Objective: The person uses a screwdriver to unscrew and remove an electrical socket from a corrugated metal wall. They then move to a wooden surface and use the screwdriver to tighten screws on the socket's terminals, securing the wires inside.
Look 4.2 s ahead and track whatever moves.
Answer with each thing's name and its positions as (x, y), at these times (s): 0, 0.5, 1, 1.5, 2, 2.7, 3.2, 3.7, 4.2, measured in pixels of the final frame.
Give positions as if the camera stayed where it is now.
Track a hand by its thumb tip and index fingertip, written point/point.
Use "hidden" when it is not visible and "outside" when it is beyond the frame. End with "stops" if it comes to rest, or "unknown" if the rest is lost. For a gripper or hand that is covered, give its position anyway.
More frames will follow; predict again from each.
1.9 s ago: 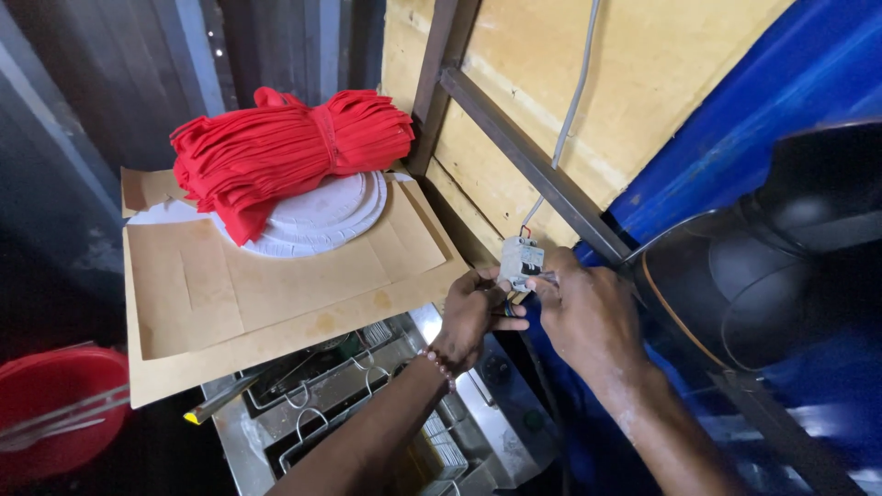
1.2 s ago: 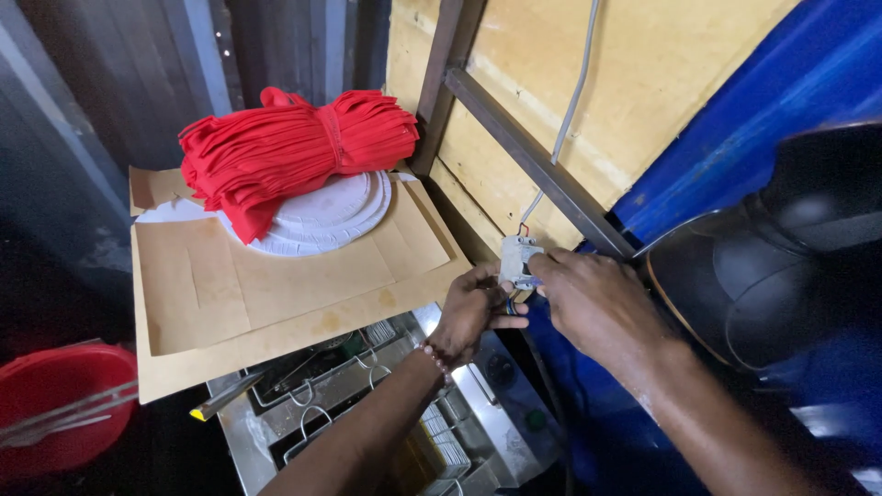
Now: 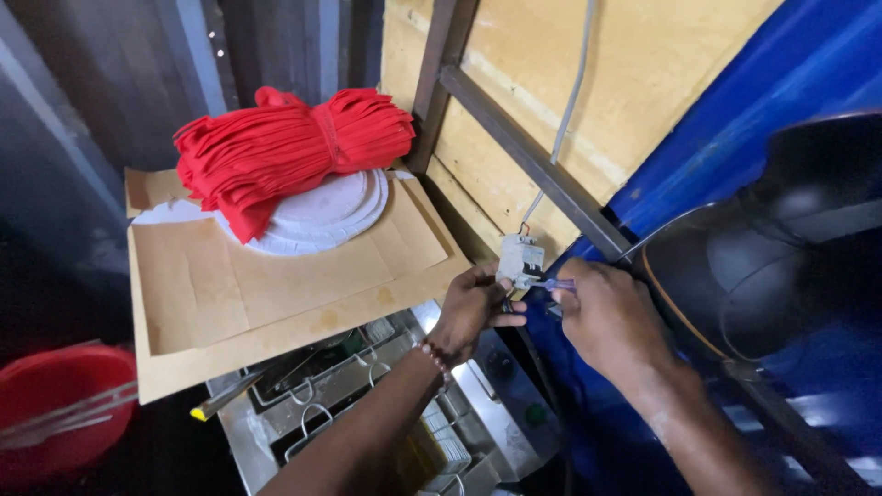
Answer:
right hand: (563, 287)/(565, 292) (557, 294)/(565, 296) (553, 302)/(550, 291) (557, 294)/(553, 302) (554, 293)/(552, 304) (555, 302)/(546, 290) (548, 301)/(541, 289) (551, 295)/(553, 297) (541, 293)/(549, 309)

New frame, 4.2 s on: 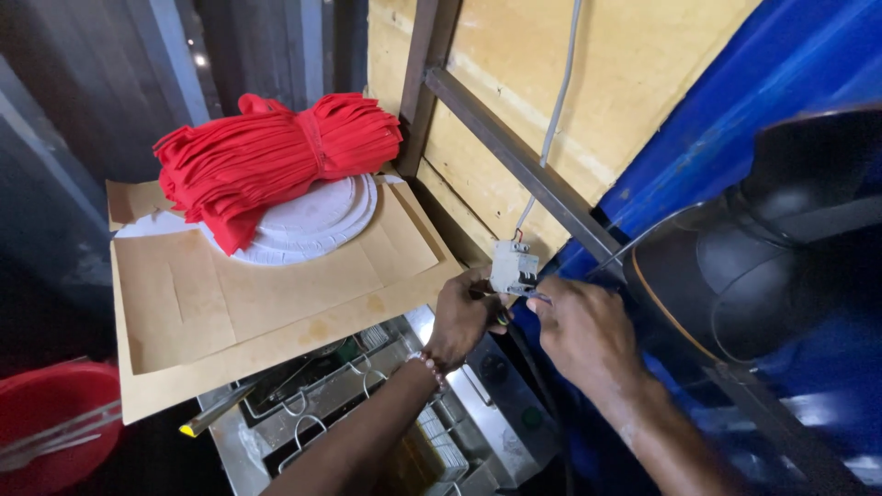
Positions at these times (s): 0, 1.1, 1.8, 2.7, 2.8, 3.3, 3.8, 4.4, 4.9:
grey circuit breaker: (514, 269) (518, 257) (518, 257) (508, 259) (510, 251) (512, 244) (504, 245) stops
clear-handled screwdriver: (535, 295) (512, 386) outside outside outside outside outside outside (265, 495)
left hand: (507, 296)/(496, 276) (484, 370)/(493, 400) (274, 468)/(303, 493) (259, 485)/outside (262, 485)/outside (266, 474)/outside (266, 466)/(288, 492) stops
right hand: (532, 298)/(541, 313) (516, 400)/(516, 379) (516, 380)/(500, 353) (522, 259)/(498, 281) (524, 252)/(503, 275) (529, 248)/(518, 239) (521, 243)/(512, 268) (518, 265)/(509, 264) (513, 275)/(519, 268)

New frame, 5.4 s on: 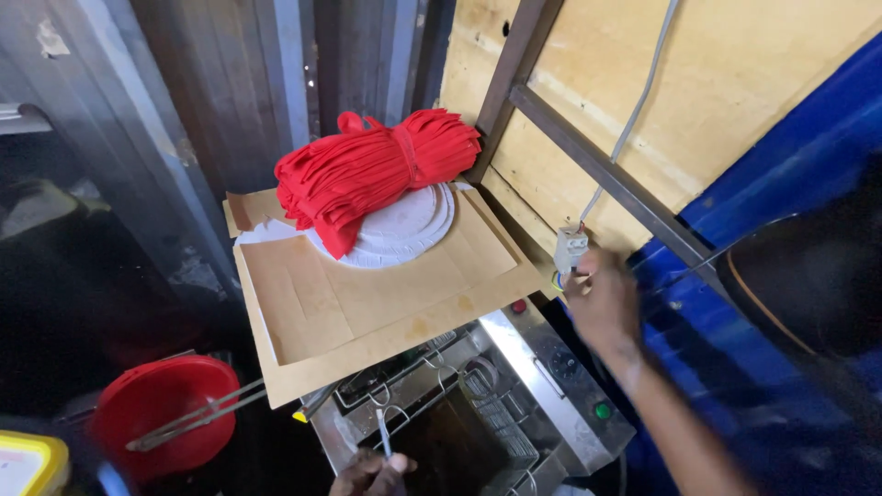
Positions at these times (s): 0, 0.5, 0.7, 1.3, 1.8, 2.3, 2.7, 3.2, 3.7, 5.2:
grey circuit breaker: (571, 249) (577, 251) (577, 251) (580, 251) (584, 253) (584, 255) (587, 256) (583, 253) (587, 255) (591, 254)
clear-handled screwdriver: (387, 446) (541, 322) (633, 305) (626, 292) (623, 284) (624, 289) (623, 290) (611, 289) (627, 291) (620, 304)
left hand: (407, 455)/(413, 464) (532, 314)/(531, 325) (564, 267)/(545, 235) (577, 274)/(561, 247) (587, 280)/(563, 254) (587, 281)/(566, 249) (589, 285)/(568, 251) (586, 285)/(568, 249) stops
right hand: (566, 285)/(577, 270) (554, 345)/(550, 327) (624, 303)/(625, 298) (620, 291)/(624, 282) (624, 295)/(619, 276) (626, 291)/(621, 289) (625, 303)/(623, 287) (630, 296)/(622, 305) (622, 293)/(626, 292) (610, 306)/(628, 298)

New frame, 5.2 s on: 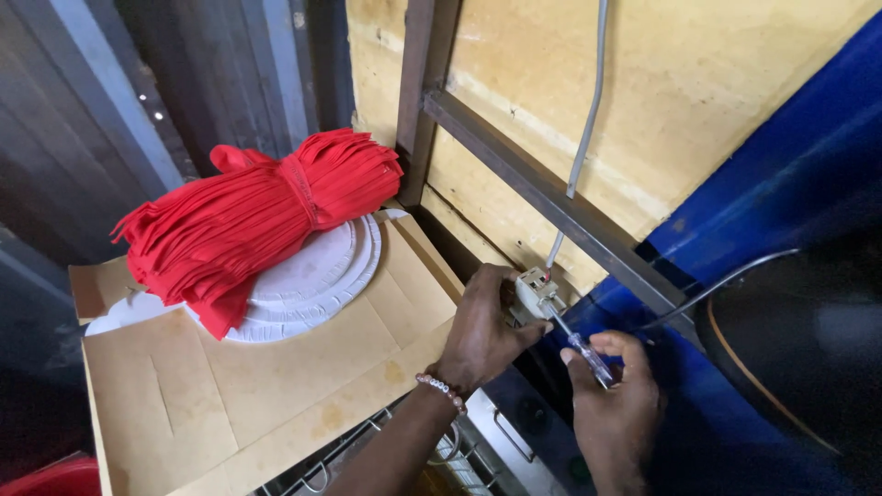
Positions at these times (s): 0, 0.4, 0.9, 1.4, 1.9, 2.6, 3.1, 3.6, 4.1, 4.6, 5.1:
clear-handled screwdriver: (582, 347) (597, 343) (568, 317) (575, 320) (583, 318) (588, 316) (599, 317) (593, 367) (600, 358) stops
left hand: (544, 328)/(522, 280) (544, 326)/(520, 278) (538, 323)/(515, 287) (551, 261)/(551, 254) (548, 261)/(553, 260) (535, 264)/(548, 248) (522, 310)/(547, 285) (518, 309)/(550, 282) (514, 307)/(547, 277) (516, 310)/(547, 279) (521, 314)/(548, 280)
right hand: (569, 352)/(591, 339) (565, 353)/(569, 348) (533, 336)/(549, 308) (536, 328)/(551, 319) (542, 327)/(558, 318) (550, 329)/(566, 315) (574, 340)/(571, 312) (590, 375)/(594, 359) (595, 363)/(599, 341) (604, 352)/(592, 350) (599, 352)/(593, 359)

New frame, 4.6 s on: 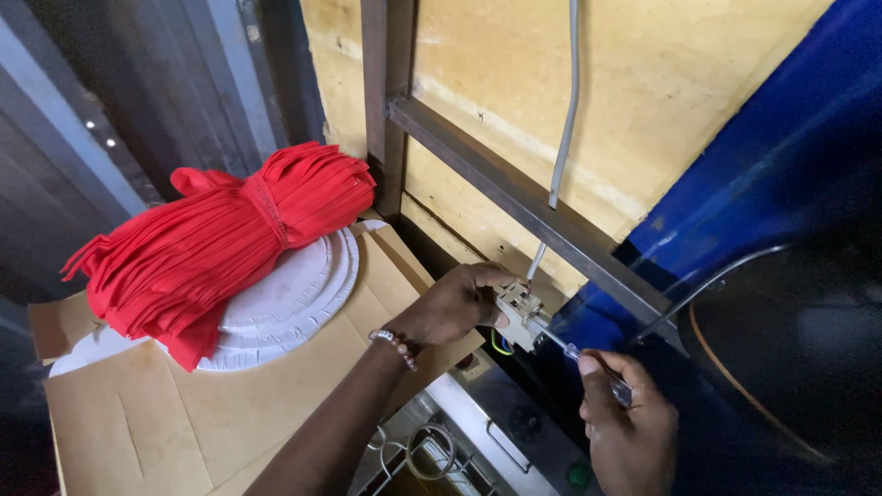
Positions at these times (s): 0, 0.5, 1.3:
right hand: (590, 360)/(580, 358) (586, 360)/(581, 367) (596, 383)/(604, 376)

